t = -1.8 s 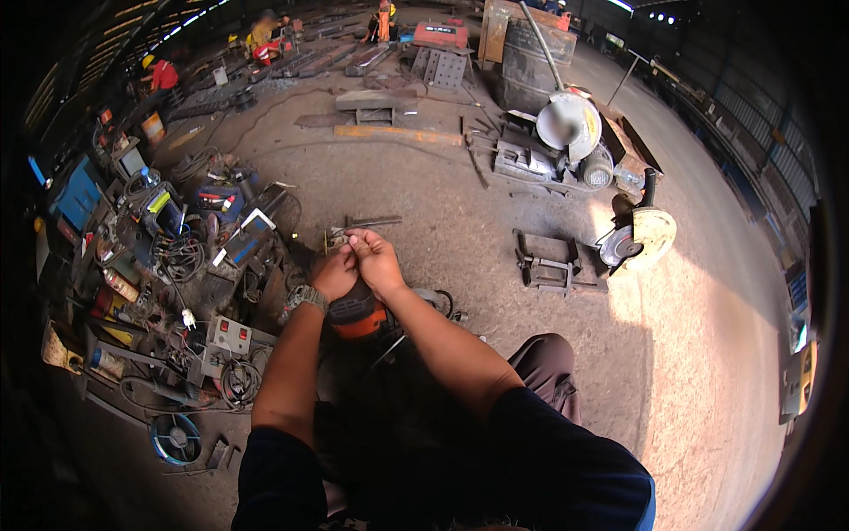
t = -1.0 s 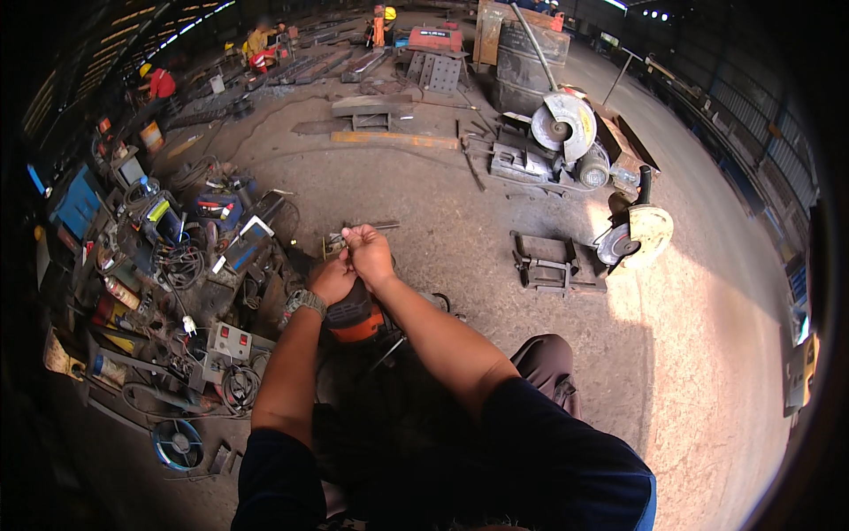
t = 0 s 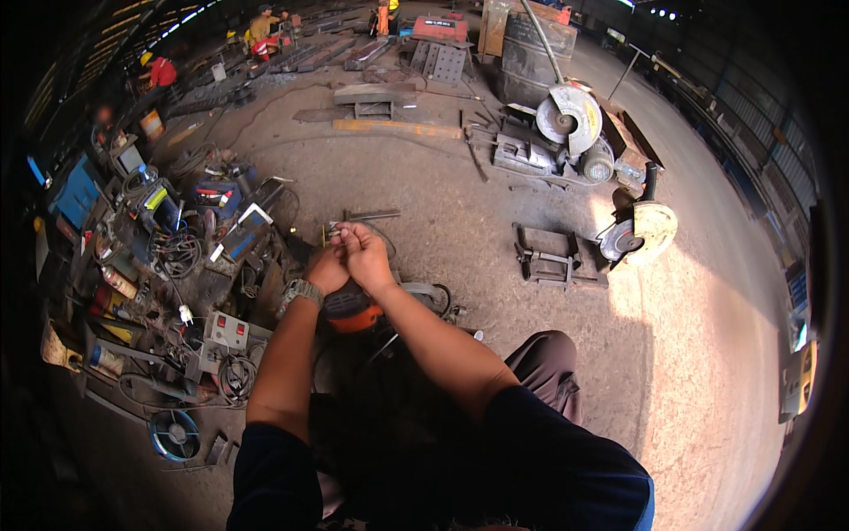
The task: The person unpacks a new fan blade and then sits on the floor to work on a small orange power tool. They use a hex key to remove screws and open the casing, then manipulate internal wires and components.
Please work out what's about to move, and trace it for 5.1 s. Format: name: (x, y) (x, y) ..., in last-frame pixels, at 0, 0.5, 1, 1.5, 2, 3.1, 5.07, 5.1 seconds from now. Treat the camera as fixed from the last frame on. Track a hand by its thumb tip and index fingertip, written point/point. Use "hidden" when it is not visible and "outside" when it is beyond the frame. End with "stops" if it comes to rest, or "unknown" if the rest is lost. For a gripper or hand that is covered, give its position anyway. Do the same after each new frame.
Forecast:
silver L-shaped hex key: (337, 234) hidden hidden hidden hidden hidden (382, 250) (381, 248)
left hand: (352, 256)/(348, 256) (358, 260)/(354, 254) (360, 260)/(358, 249) (360, 253)/(355, 253) (365, 254)/(362, 251) (360, 253)/(357, 254) (369, 253)/(368, 252) (368, 253)/(368, 251)
right hand: (339, 228)/(337, 234) (335, 233)/(339, 241) (332, 232)/(337, 239) (340, 221)/(339, 226) (348, 230)/(346, 231) (339, 226)/(339, 231) (370, 230)/(371, 230) (370, 229)/(370, 230)

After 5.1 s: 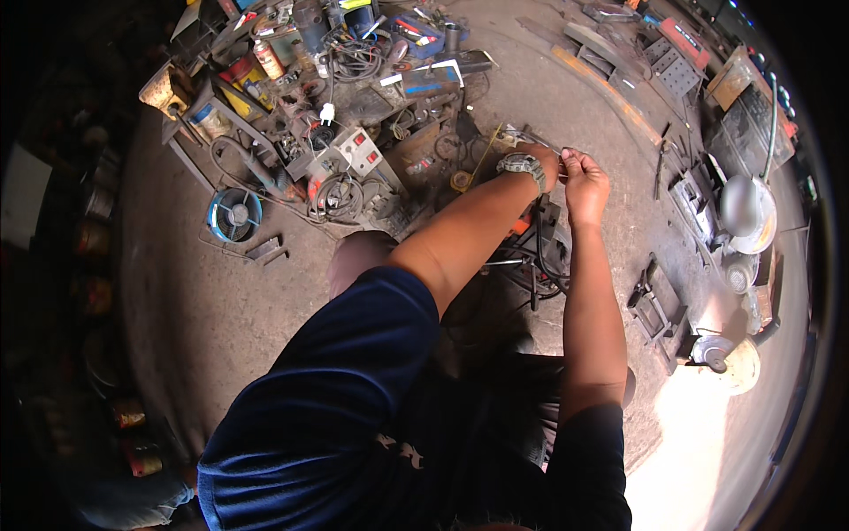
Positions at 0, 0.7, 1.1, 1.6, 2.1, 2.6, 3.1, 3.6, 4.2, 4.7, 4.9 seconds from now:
dark gray plastic motor cover: (511, 191) (511, 191) (511, 191) (511, 191) (511, 191) (511, 191) (511, 191) (515, 188) (465, 116) (385, 138) (388, 141)
silver L-shaped hex key: (562, 175) (577, 236) hidden hidden hidden hidden hidden hidden hidden hidden hidden
left hand: (546, 171)/(544, 169) (545, 162)/(545, 160) (409, 125)/(408, 122) (364, 96)/(362, 95) (352, 104)/(354, 102) (355, 107)/(355, 108) (372, 81)/(371, 78) (505, 218)/(536, 160) (477, 119)/(474, 83) (328, 116)/(385, 99) (324, 119)/(397, 101)
right hand: (565, 152)/(564, 153) (578, 237)/(579, 229) (500, 346)/(496, 345) (500, 348)/(497, 351) (503, 344)/(501, 347) (502, 344)/(501, 346) (500, 342)/(500, 345) (490, 332)/(492, 334) stops

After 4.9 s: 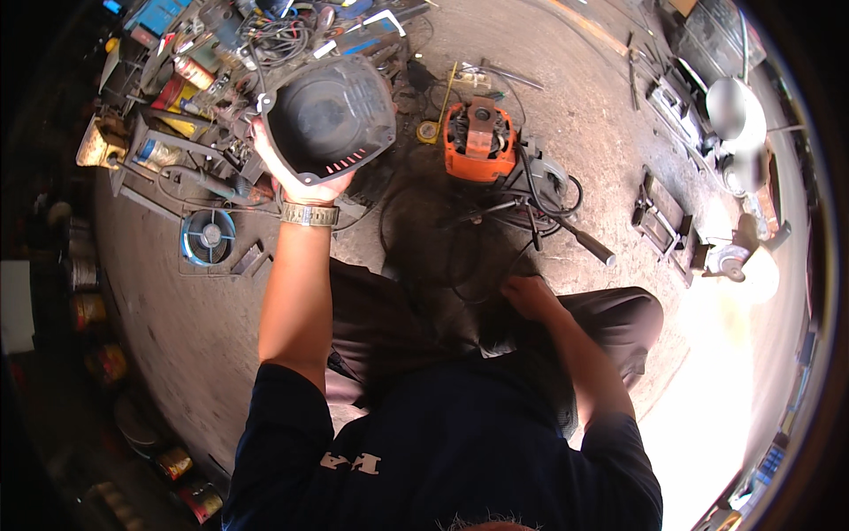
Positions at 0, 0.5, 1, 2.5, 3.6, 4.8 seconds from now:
dark gray plastic motor cover: (329, 118) (326, 134) (237, 121) hidden hidden hidden
silver L-shaped hex key: hidden hidden hidden hidden (617, 199) (595, 184)
left hand: (247, 118)/(327, 70) (267, 106)/(351, 76) (212, 107)/(226, 100) (264, 170)/(274, 165) (454, 164)/(447, 144) (441, 108)/(443, 106)
right hand: (503, 290)/(505, 286) (502, 291)/(504, 288) (504, 291)/(506, 289) (586, 217)/(582, 204) (599, 207)/(594, 196) (588, 196)/(590, 190)

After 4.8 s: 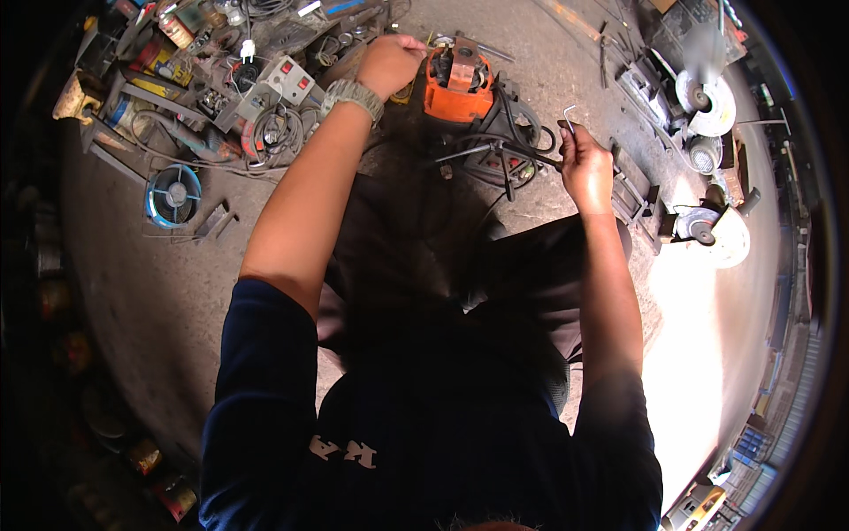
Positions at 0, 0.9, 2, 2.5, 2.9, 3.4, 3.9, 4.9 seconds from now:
silver L-shaped hex key: (569, 121) (585, 134) (583, 132) (583, 131) (583, 131) (586, 132) (583, 129) (578, 125)
left hand: (422, 52)/(424, 52) (446, 45)/(441, 51) (441, 49)/(433, 55) (439, 48)/(433, 54) (436, 48)/(431, 53) (437, 49)/(435, 53) (430, 66)/(425, 64) (426, 62)/(424, 62)

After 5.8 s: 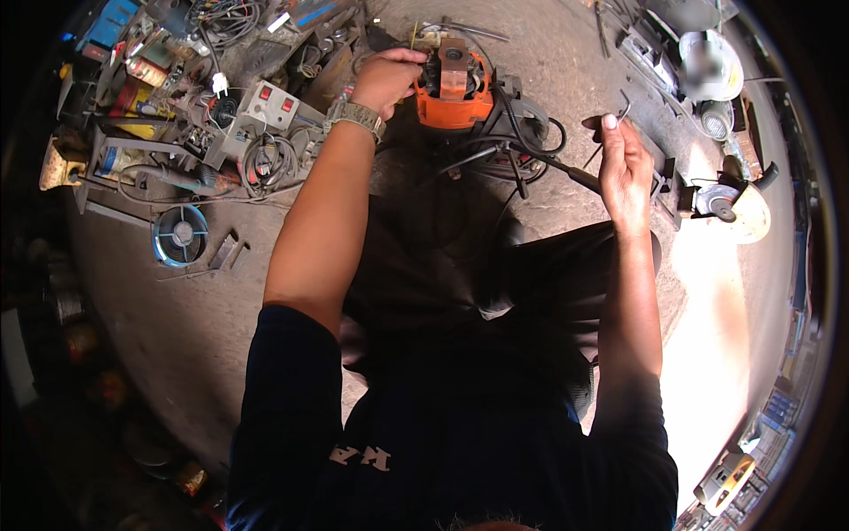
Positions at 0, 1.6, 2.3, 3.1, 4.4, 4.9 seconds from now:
silver L-shaped hex key: (617, 121) (456, 35) hidden hidden hidden hidden
right hand: (606, 116)/(592, 125) (448, 57)/(451, 53) (441, 58)/(443, 63) stops

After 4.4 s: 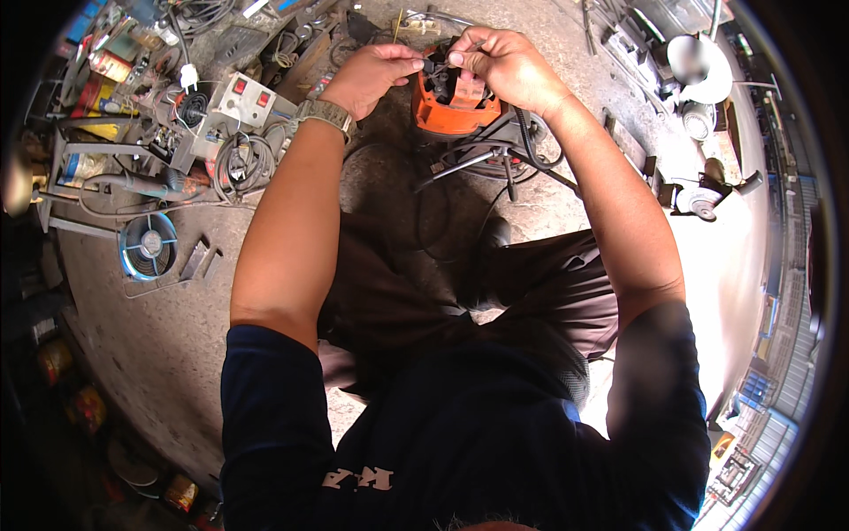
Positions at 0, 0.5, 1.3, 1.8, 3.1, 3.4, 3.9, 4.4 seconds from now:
left hand: (419, 63)/(423, 63) (415, 57)/(421, 55) (423, 64)/(426, 61) (423, 67)/(425, 63) (427, 86)/(432, 73) (435, 80)/(432, 69) (422, 80)/(427, 76) (434, 71)/(434, 64)

